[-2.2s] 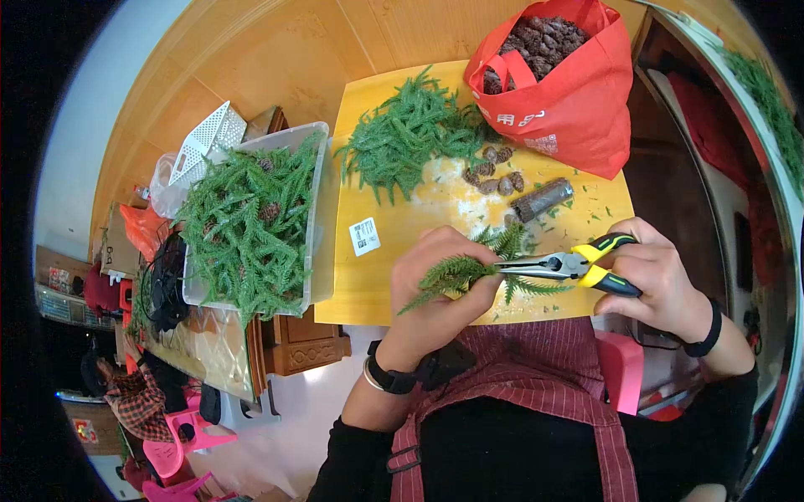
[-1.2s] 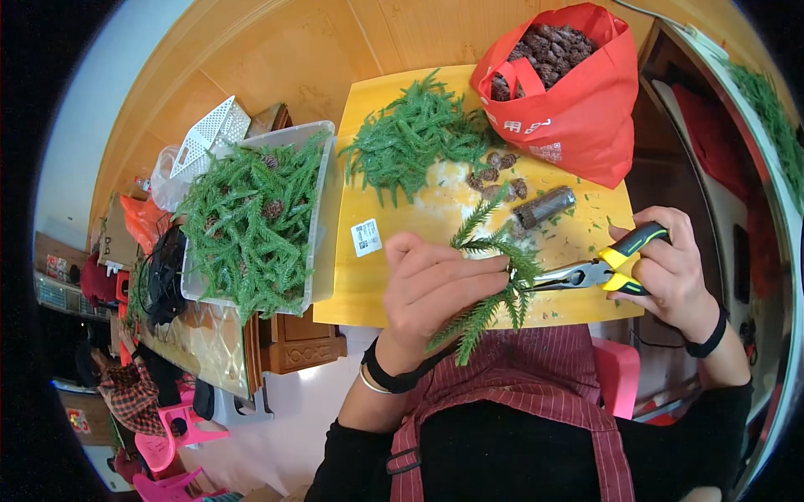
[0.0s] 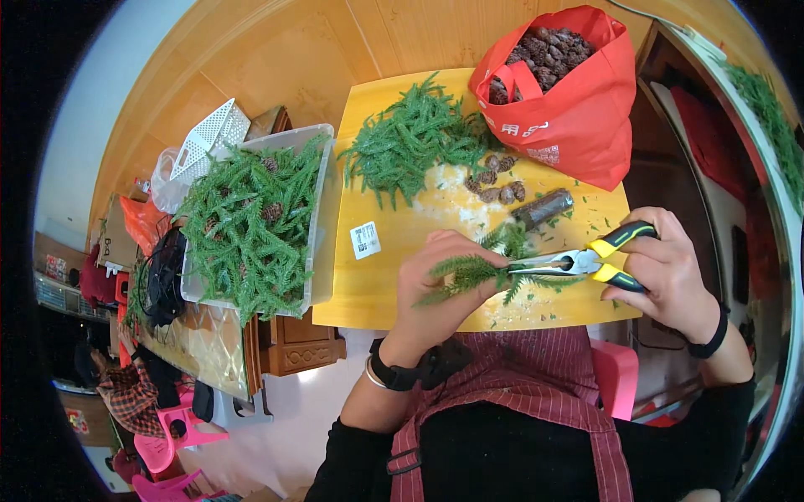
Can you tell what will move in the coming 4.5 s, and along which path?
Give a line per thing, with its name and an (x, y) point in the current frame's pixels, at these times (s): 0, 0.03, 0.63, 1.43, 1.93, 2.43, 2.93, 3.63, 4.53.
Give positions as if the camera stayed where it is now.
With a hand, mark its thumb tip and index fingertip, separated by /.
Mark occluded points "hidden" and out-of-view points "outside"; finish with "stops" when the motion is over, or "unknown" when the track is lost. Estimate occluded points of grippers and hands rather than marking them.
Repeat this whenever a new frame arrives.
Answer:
yellow and black needle-nose pliers: (590, 261) (591, 260) (589, 260) (619, 235) (587, 267) (597, 257) stops
green fir sprig with pine cone: (498, 267) (498, 266) (497, 260) (487, 258) (399, 237) (210, 197) (222, 197) (241, 197) (241, 197)
green fir sprig: hidden hidden hidden hidden hidden hidden hidden (477, 130) (497, 231)
left hand: (497, 284)/(501, 264) (500, 285)/(501, 263) (506, 290)/(494, 259) (492, 276)/(484, 244) (383, 241)/(382, 213) (212, 199)/(197, 181) (208, 191)/(203, 147) (435, 237)/(438, 218) (479, 242)/(475, 234)
right hand: (605, 297)/(635, 269) (604, 299)/(634, 268) (604, 315)/(630, 282) (634, 285)/(625, 271) (602, 295)/(605, 275) (615, 297)/(620, 274) (600, 296)/(604, 271) (471, 175)/(475, 165) (525, 240)/(525, 203)

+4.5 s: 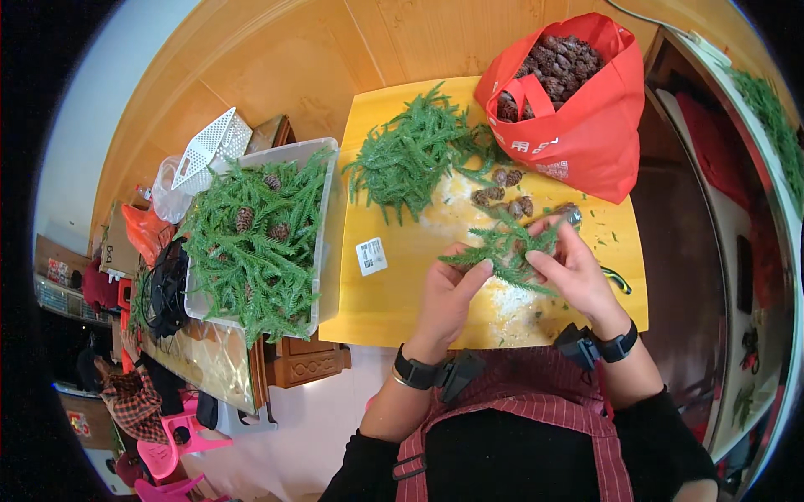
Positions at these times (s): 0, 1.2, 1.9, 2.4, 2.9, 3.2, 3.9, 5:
green fir sprig: (505, 251) (516, 278) (518, 275) (521, 285) (520, 283) (522, 284) (517, 272) (518, 277)
left hand: (487, 263)/(484, 255) (502, 279)/(503, 262) (508, 290)/(509, 274) (511, 289)/(511, 282) (505, 289)/(507, 275) (502, 289)/(507, 277) (504, 293)/(508, 277) (494, 286)/(492, 273)
right hand: (534, 259)/(533, 221) (548, 267)/(535, 253) (537, 286)/(538, 269) (542, 275)/(536, 271) (542, 274)/(536, 271) (542, 281)/(537, 276) (538, 292)/(542, 276) (547, 299)/(553, 291)

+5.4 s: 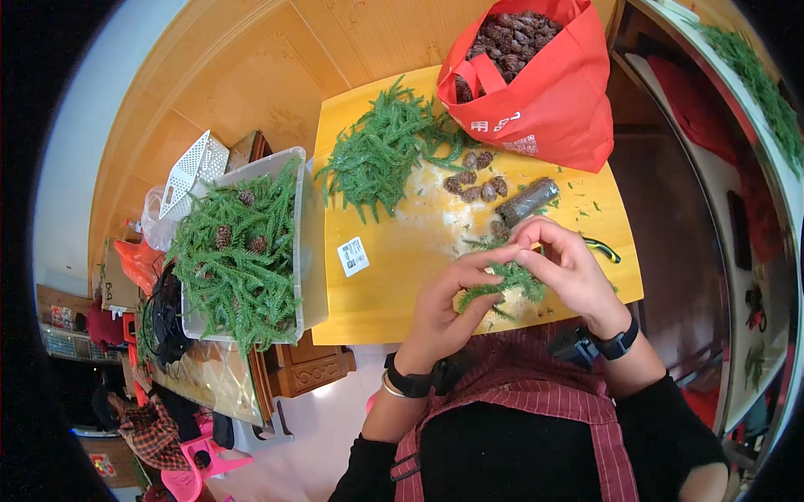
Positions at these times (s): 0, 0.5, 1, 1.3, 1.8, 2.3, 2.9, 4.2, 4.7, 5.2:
yellow and black needle-nose pliers: (593, 245) (571, 241) (599, 239) (581, 273) (541, 276) (538, 277) (534, 275) (572, 251) hidden hidden
green fir sprig: (506, 279) (501, 270) (487, 251) (499, 244) (492, 247) (491, 242) (497, 246) (466, 255) (414, 252) (414, 252)
left hand: (491, 293)/(492, 281) (488, 286)/(493, 277) (476, 275)/(481, 269) (483, 275)/(490, 268) (487, 288)/(489, 280) (486, 293)/(492, 279) (486, 287)/(493, 276) (443, 261)/(439, 240) (417, 267)/(387, 237) (469, 265)/(465, 240)
right hand: (521, 257)/(522, 254) (571, 266)/(574, 231) (604, 273)/(610, 253) (580, 309)/(601, 298) (552, 313)/(564, 295) (548, 315)/(562, 295) (544, 309)/(562, 297) (592, 285)/(600, 270) (535, 228)/(535, 223) (501, 211)/(500, 207)

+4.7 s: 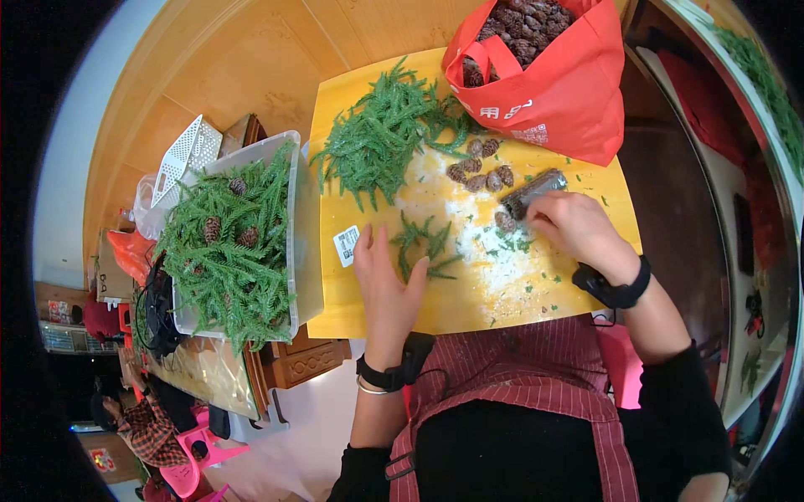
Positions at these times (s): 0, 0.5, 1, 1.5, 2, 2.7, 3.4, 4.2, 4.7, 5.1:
small brown pine cone: (505, 221) (505, 221) hidden hidden hidden (507, 238) (515, 247) (509, 256) (507, 260) (515, 284)
thin piece of wire: hidden hidden hidden hidden hidden (532, 238) (534, 246) (525, 251) (503, 248) (516, 272)
left hand: (418, 260)/(387, 228) (473, 259)/(469, 233) (500, 245)/(509, 224) (504, 253)/(507, 246) (514, 257)/(510, 238) (522, 261)/(501, 217) (529, 271)/(509, 225) (478, 244)/(507, 235) (487, 249)/(511, 240) (500, 266)/(522, 264)
right hand: (542, 222)/(542, 217) (506, 201)/(505, 197) (488, 205)/(484, 201) (499, 205)/(495, 204) (483, 188)/(481, 185) (553, 241)/(566, 232) (547, 244)/(561, 238) (537, 253)/(551, 245) (531, 260)/(548, 257) (536, 279)/(529, 237)

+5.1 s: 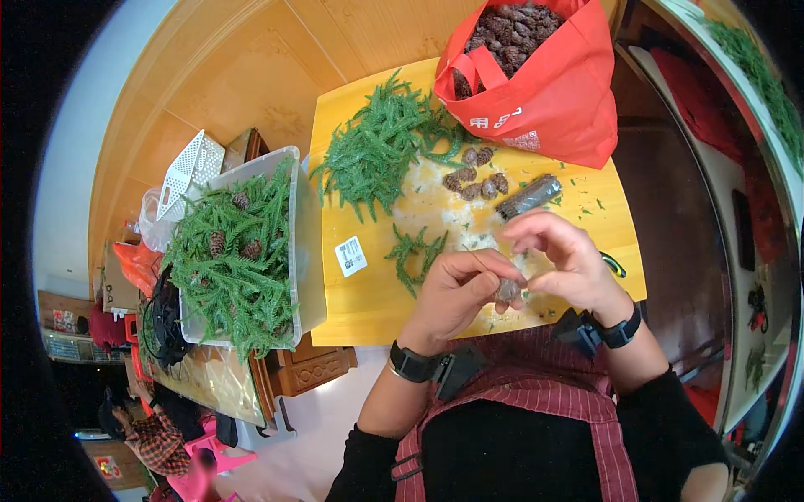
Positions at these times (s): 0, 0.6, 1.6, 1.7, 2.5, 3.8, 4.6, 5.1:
yellow and black needle-nose pliers: hidden hidden hidden hidden hidden (574, 250) (585, 281) (574, 281)
small brown pine cone: (507, 290) (510, 310) (517, 289) (516, 289) (513, 292) (509, 278) (504, 281) (503, 285)
thin piece of wire: (507, 278) (525, 309) (535, 282) (534, 281) (520, 267) (526, 263) (517, 264) (514, 266)
left hand: (491, 272)/(514, 270) (505, 303)/(520, 297) (510, 284)/(527, 272) (509, 283)/(527, 272) (504, 282)/(520, 276) (502, 280)/(504, 262) (495, 282)/(495, 264) (493, 287)/(491, 271)
right hand: (526, 284)/(519, 243) (529, 331)/(505, 287) (523, 254)/(514, 255) (523, 255)/(513, 255) (533, 289)/(518, 268) (585, 286)/(594, 240) (597, 319)/(602, 294) (586, 318)/(600, 294)

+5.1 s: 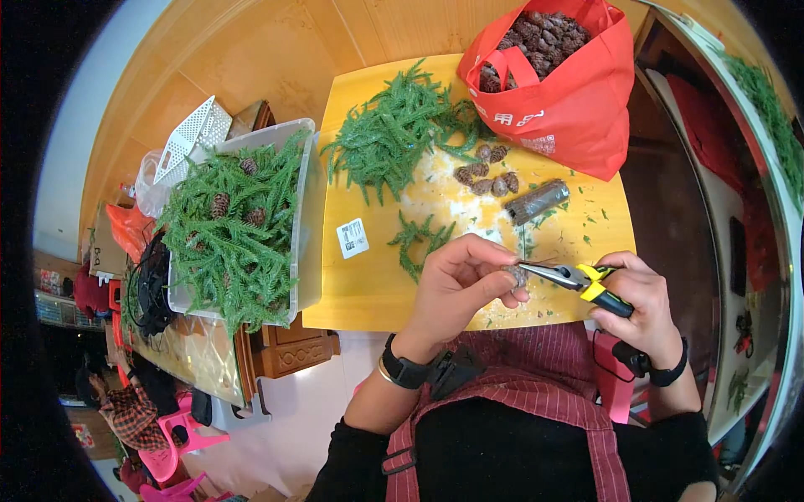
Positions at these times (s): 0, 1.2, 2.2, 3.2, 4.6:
yellow and black needle-nose pliers: (584, 280) (585, 273) (601, 260) (592, 254) (592, 254)
green fir sprig: (418, 241) (418, 241) (418, 241) (432, 240) (500, 266)
small brown pine cone: (516, 276) (521, 251) (512, 245) (534, 265) (534, 294)
thin piece of wire: (526, 260) (544, 240) (534, 231) (534, 245) (486, 295)
left hand: (507, 277)/(506, 261) (511, 257)/(513, 239) (510, 259)/(492, 222) (431, 262)/(419, 232) (514, 296)/(502, 255)
right hand: (590, 318)/(604, 297) (586, 303)/(606, 297) (610, 289)/(618, 282) (541, 269)/(528, 251) (537, 303)/(524, 273)

